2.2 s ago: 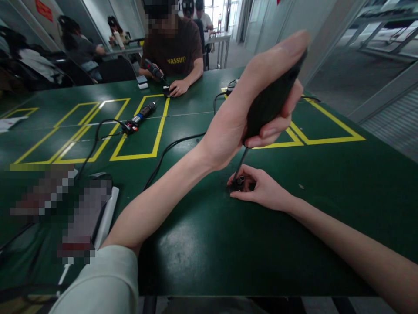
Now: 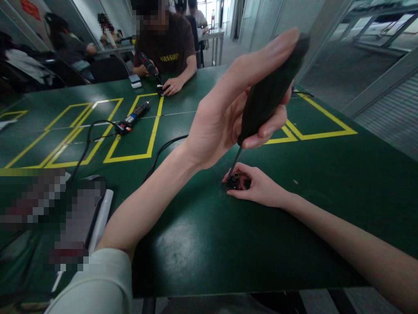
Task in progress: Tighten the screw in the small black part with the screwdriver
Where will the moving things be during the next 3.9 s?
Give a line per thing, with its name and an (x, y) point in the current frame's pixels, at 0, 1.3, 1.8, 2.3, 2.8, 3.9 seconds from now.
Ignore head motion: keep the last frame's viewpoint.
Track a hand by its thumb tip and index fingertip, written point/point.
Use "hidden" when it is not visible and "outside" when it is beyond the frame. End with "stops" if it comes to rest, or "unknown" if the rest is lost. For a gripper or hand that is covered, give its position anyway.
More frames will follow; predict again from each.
dark green-handled screwdriver: (260, 109) (267, 108) (254, 106) (253, 116) (271, 117) (261, 108)
left hand: (268, 14)/(299, 95) outside/(311, 71) (252, 27)/(315, 83) (266, 34)/(279, 120) (281, 55)/(323, 98) (247, 47)/(288, 119)

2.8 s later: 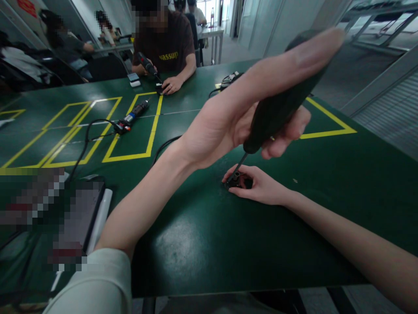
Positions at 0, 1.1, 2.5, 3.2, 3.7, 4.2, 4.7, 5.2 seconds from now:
dark green-handled screwdriver: (271, 115) (262, 106) (258, 104) (262, 106) (250, 102) (259, 102) (268, 102) (269, 103)
left hand: (282, 51)/(325, 95) (247, 44)/(289, 117) (249, 1)/(280, 117) (265, 8)/(284, 120) (238, 4)/(268, 118) unknown

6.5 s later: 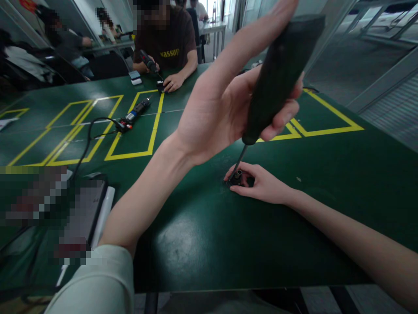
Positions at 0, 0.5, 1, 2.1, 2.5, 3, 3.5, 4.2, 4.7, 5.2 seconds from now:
dark green-handled screwdriver: (268, 98) (266, 96) (255, 96) (272, 98) (268, 95) (265, 96) (259, 96) (265, 95) (278, 105) (256, 98)
left hand: (246, 4)/(336, 19) (259, 3)/(303, 72) (202, 27)/(317, 22) (263, 11)/(312, 78) outside/(327, 65) outside/(331, 66) (223, 12)/(344, 8) (263, 39)/(307, 79) (312, 30)/(320, 82) (302, 92)/(303, 25)

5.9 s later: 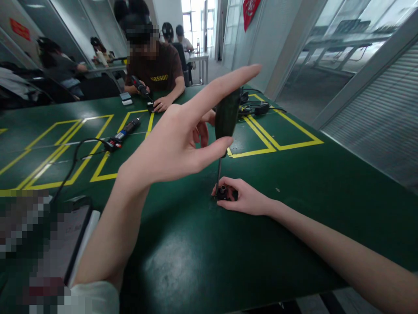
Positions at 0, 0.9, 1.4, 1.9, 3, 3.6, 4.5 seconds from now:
dark green-handled screwdriver: (225, 126) (224, 130) (225, 133) hidden (235, 135) (227, 157) (211, 166)
small black part: (226, 194) (225, 193) (226, 194) (226, 194) (226, 193) (220, 206) (221, 208)
left hand: (229, 144)/(256, 75) (223, 158)/(256, 72) (220, 160)/(265, 73) unknown
right hand: (217, 205)/(216, 196) (216, 205)/(215, 195) (216, 205)/(215, 196) (216, 205)/(215, 196) (215, 206)/(214, 197) (211, 218)/(209, 210) (211, 220)/(210, 211)

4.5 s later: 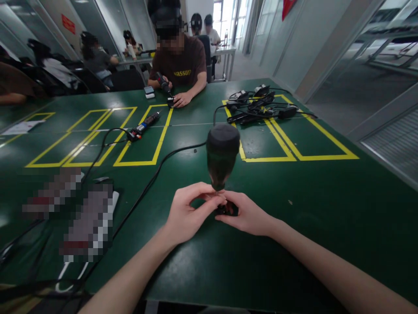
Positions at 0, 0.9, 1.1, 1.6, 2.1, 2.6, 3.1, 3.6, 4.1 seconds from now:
dark green-handled screwdriver: (221, 167) (219, 155) (237, 165) (230, 161) (206, 159) (205, 163) (201, 155) (219, 164) (229, 160)
left hand: (221, 197)/(222, 197) (217, 194)/(223, 188) (221, 199)/(222, 195) (218, 197)/(222, 195) (216, 196)/(217, 190) (219, 198)/(215, 191) (216, 191)/(218, 188) (221, 197)/(219, 192) (223, 197)/(220, 191)

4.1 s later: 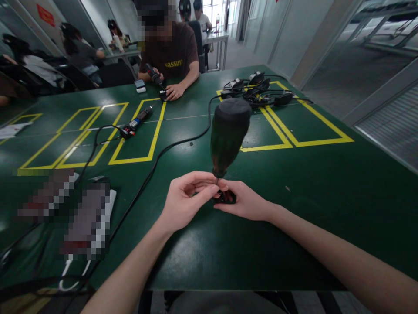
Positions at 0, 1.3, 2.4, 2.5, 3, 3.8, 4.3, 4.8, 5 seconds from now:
dark green-handled screwdriver: (225, 150) (205, 141) (209, 138) (205, 138) (212, 141) (175, 161) (198, 196) (204, 207) (204, 210)
small black part: (225, 197) (223, 197) (224, 197) (224, 197) (225, 197) (223, 195) (229, 181) stops
left hand: (220, 188)/(218, 183) (217, 181)/(217, 177) (215, 179)/(220, 175) (217, 179)/(218, 176) (218, 181)/(219, 180) (210, 175)/(201, 179) (203, 177)/(207, 177) (206, 189)/(213, 185) (218, 199)/(218, 173)
right hand: (214, 207)/(218, 200) (214, 208)/(212, 195) (213, 207)/(212, 195) (213, 207)/(212, 195) (214, 206)/(216, 198) (213, 198)/(214, 199) (223, 188)/(221, 179) stops

